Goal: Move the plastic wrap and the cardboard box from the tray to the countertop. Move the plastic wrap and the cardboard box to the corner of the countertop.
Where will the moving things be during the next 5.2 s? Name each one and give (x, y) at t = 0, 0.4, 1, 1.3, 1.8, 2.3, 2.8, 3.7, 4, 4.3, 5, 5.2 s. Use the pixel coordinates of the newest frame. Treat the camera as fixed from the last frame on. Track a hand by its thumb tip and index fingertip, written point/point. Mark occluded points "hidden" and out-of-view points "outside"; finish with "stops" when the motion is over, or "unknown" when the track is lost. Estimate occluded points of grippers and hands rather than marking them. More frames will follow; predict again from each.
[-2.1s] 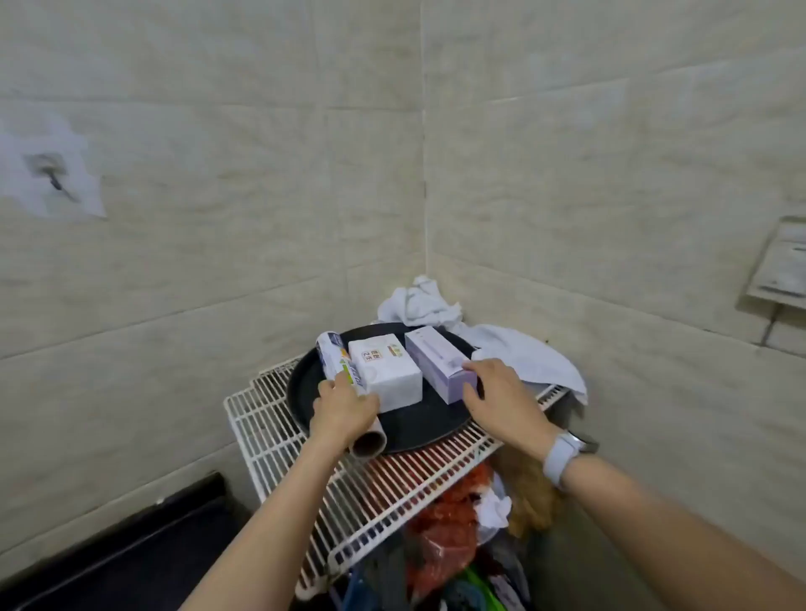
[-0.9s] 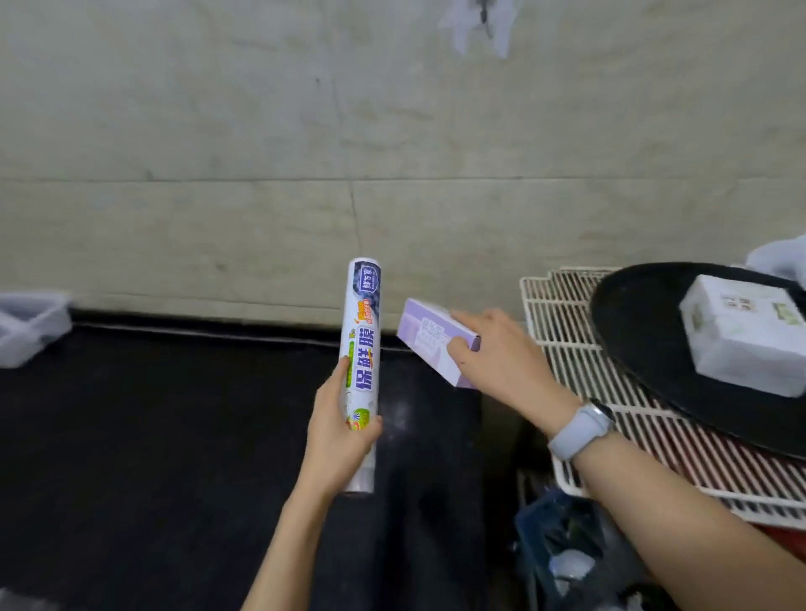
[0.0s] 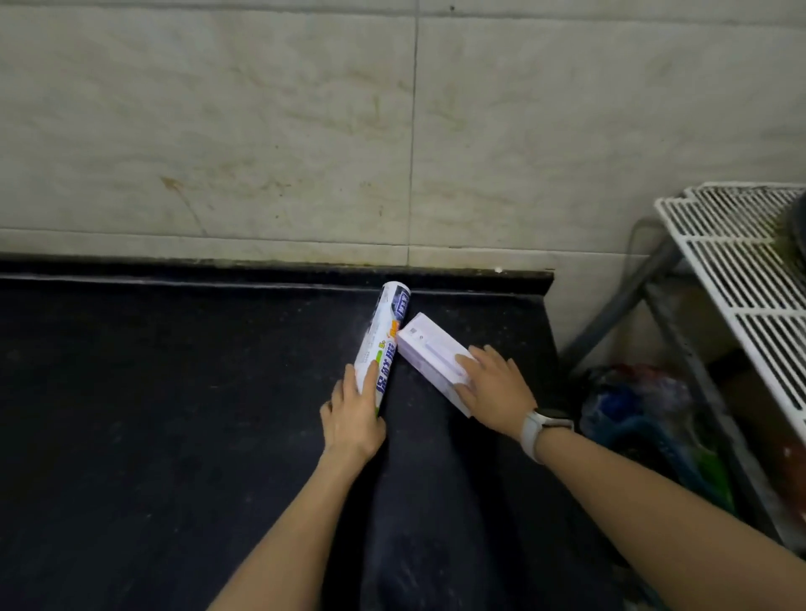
thick plastic wrap roll: (378, 353) (381, 345) (381, 345) (381, 345) (381, 345) (381, 345) (379, 347) outside outside hidden outside outside
printed plastic wrap sleeve: (378, 353) (382, 342) (382, 342) (382, 342) (382, 342) (382, 342) (380, 342) outside outside hidden outside outside
purple and white cardboard box: (437, 360) (450, 359) (450, 359) (450, 359) (450, 359) (450, 359) (442, 361) outside outside outside outside outside
white rectangular tissue box: outside outside outside outside (440, 444) (429, 469) (429, 469) (429, 469) (429, 469) hidden hidden hidden
left hand: (377, 416)/(370, 360) (515, 313)/(505, 283) outside outside (365, 383)/(363, 357) (358, 433)/(353, 412) (382, 386)/(369, 330) outside outside unknown
right hand: (458, 382)/(459, 356) (606, 289)/(585, 283) outside outside (468, 462)/(454, 403) (453, 443)/(448, 409) (449, 381)/(465, 336) outside outside outside outside outside

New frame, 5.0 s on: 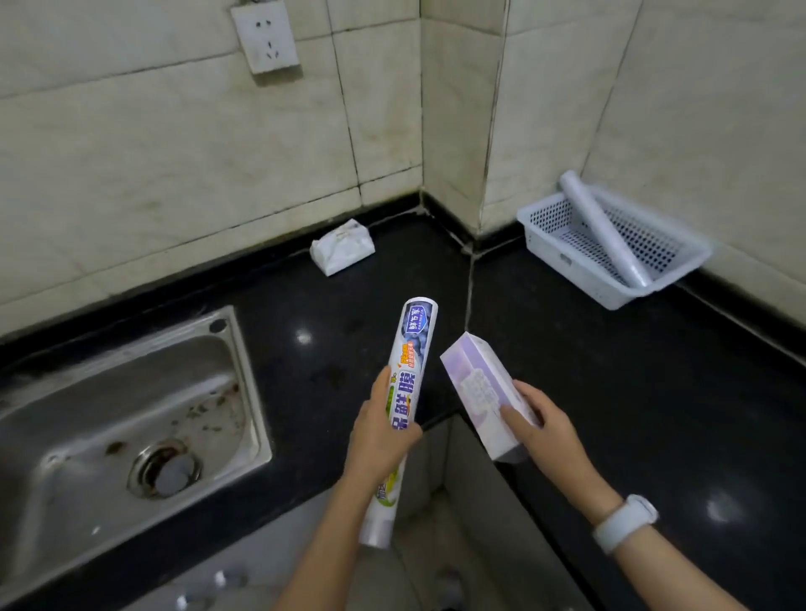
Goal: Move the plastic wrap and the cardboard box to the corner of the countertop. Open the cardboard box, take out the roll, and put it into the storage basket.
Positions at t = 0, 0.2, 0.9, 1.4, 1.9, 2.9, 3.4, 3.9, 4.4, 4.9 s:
thick plastic wrap roll: (399, 416) (423, 370) (484, 314) stops
printed plastic wrap sleeve: (402, 406) (426, 362) (485, 313) stops
purple and white cardboard box: (490, 396) (507, 349) (559, 311) (541, 263) (564, 246) (550, 271) (552, 284) (574, 280) (574, 291) (578, 297)
small white roll of bags: hidden hidden hidden hidden hidden hidden hidden hidden (592, 275) (582, 292)
left hand: (416, 428)/(390, 363) (434, 373)/(419, 319) (481, 315)/(482, 274) (537, 225)/(534, 223) (576, 270)/(581, 216) (563, 278)/(578, 235) (564, 293)/(578, 245) (574, 296)/(597, 238) (573, 301)/(587, 249) (575, 308)/(576, 268)
right hand: (500, 406)/(511, 378) (514, 357)/(527, 339) (563, 317)/(583, 308) (549, 291)/(569, 259) (586, 251)/(589, 219) (584, 268)/(582, 243) (617, 253)/(602, 238) (616, 259)/(600, 287) (616, 280)/(614, 267) (603, 295)/(593, 280)

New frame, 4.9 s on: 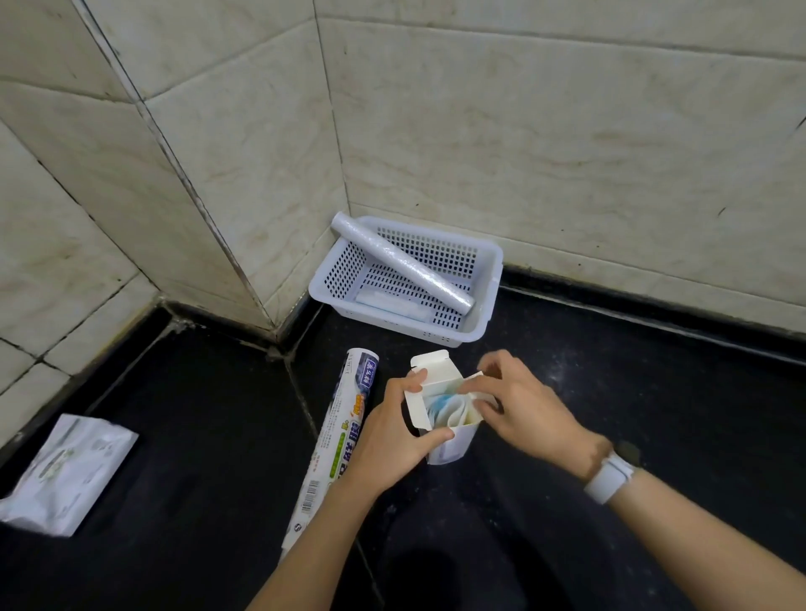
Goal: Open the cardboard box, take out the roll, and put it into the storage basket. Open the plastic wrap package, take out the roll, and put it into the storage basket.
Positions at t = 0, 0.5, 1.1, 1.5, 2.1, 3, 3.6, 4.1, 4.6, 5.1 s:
thick plastic wrap roll: (334, 443) (334, 443) (334, 443) (334, 443) (334, 443) (334, 443) (354, 454) (412, 386) (481, 361) (475, 217)
printed plastic wrap sleeve: (334, 443) (334, 443) (334, 443) (334, 443) (334, 443) (334, 443) (353, 446) (379, 385) (344, 439) (311, 347)
purple and white cardboard box: (448, 416) (446, 426) (444, 406) (438, 405) (441, 412) (429, 395) stops
small white roll of bags: (451, 409) (444, 414) (484, 265) (433, 286) (432, 287) (427, 301) stops
left hand: (455, 433)/(427, 379) (456, 438)/(431, 378) (434, 368)/(413, 340) (418, 355)/(401, 340) (415, 357)/(399, 346) (382, 348)/(375, 329) (370, 408)/(359, 384) (361, 339)/(380, 338) (332, 393)/(333, 396) (351, 310)/(340, 286)
right hand: (471, 397)/(450, 380) (441, 416)/(426, 396) (515, 264)/(514, 262) (455, 280)/(464, 284) (453, 300)/(454, 302) (431, 371)/(421, 353) (430, 411)/(420, 396) (399, 389)/(389, 387) (459, 357)/(469, 350) (452, 241)/(474, 216)

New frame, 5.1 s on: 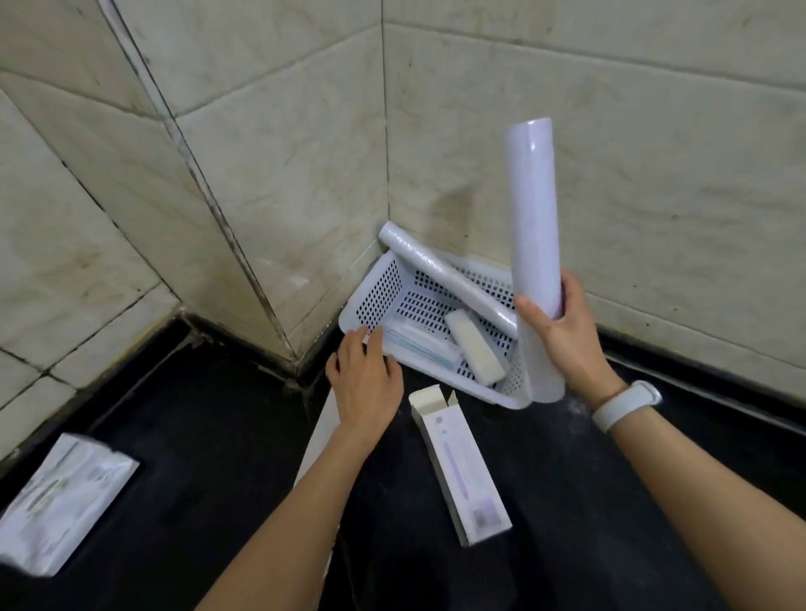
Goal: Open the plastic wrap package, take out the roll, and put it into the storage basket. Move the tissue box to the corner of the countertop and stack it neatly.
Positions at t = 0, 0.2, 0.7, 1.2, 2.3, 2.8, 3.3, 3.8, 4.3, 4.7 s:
thick plastic wrap roll: (538, 262) (512, 246) (467, 270) (445, 285) (446, 272) stops
left hand: (385, 355)/(375, 324) (398, 334)/(385, 310) (398, 342)/(384, 323) (404, 335)/(392, 321) (469, 448)/(465, 411) outside outside outside outside outside
right hand: (514, 295)/(542, 266) (486, 279)/(515, 248) (451, 296)/(464, 264) (443, 300)/(449, 276) (559, 443)/(551, 420) outside outside outside outside outside

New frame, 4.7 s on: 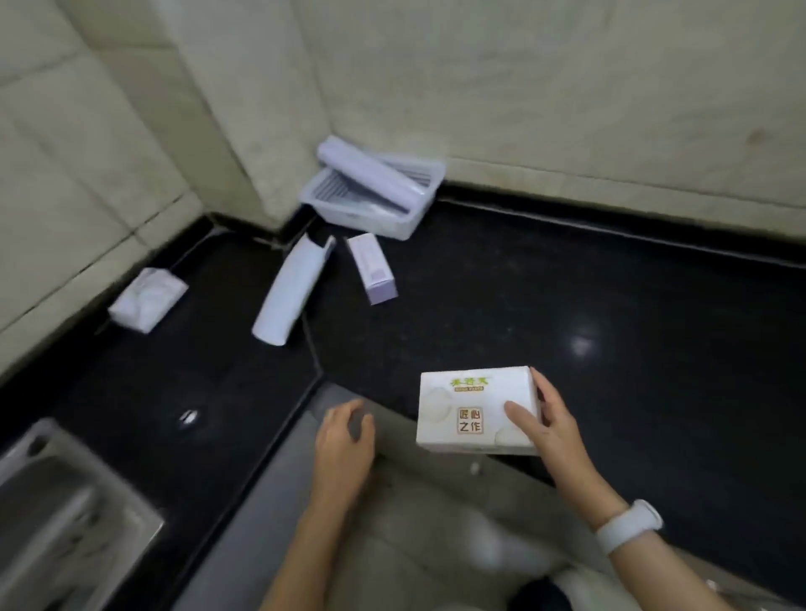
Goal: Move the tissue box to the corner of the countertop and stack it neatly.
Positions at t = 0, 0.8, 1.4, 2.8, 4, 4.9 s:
white rectangular tissue box: (477, 409) (196, 324) (196, 251) (185, 256) stops
crumpled white tissue pack: (149, 300) (149, 300) (149, 300) (135, 308) (164, 227) (166, 233)
left hand: (366, 416)/(361, 402) (130, 374)/(125, 366) (196, 302)/(180, 294) (157, 304)/(155, 297) (146, 229)/(142, 224) (160, 286)/(143, 281)
right hand: (502, 404)/(520, 365) (197, 302)/(205, 280) (194, 229)/(203, 224) (193, 285)/(189, 267) (201, 309)/(199, 282) (199, 284)/(202, 274)

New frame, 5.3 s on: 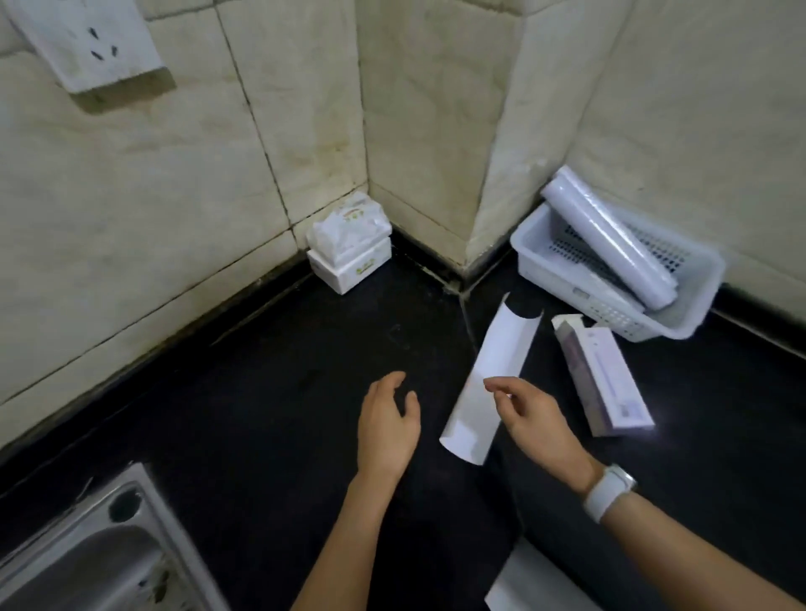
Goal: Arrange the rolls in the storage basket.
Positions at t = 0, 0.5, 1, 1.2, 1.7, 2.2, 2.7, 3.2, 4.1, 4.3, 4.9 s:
small white roll of bags: hidden (610, 298) (610, 298) (610, 298) (597, 286) (604, 292) (606, 298) (587, 290) (593, 293) stops
clear zip bags with blue stripe: hidden (573, 277) (573, 277) (573, 277) (573, 277) (573, 277) (581, 290) (591, 245) (592, 275) (583, 277) (589, 268)
left hand: (409, 387)/(402, 366) (621, 372)/(616, 350) (621, 297)/(616, 284) (595, 279)/(585, 264) (580, 275)/(570, 268) (577, 269)/(572, 268) (561, 284)/(562, 282) (565, 235)/(570, 236) (588, 280)/(591, 270) (584, 270)/(570, 278) (579, 254)/(558, 277)
right hand: (493, 392)/(479, 379) (714, 436)/(697, 414) (731, 325)/(716, 313) (679, 297)/(666, 287) (615, 298)/(598, 280) (611, 311)/(618, 287) (622, 313)/(631, 306) (621, 302)/(606, 288) (666, 291)/(653, 285) (661, 291)/(648, 284) (651, 241)/(658, 253)

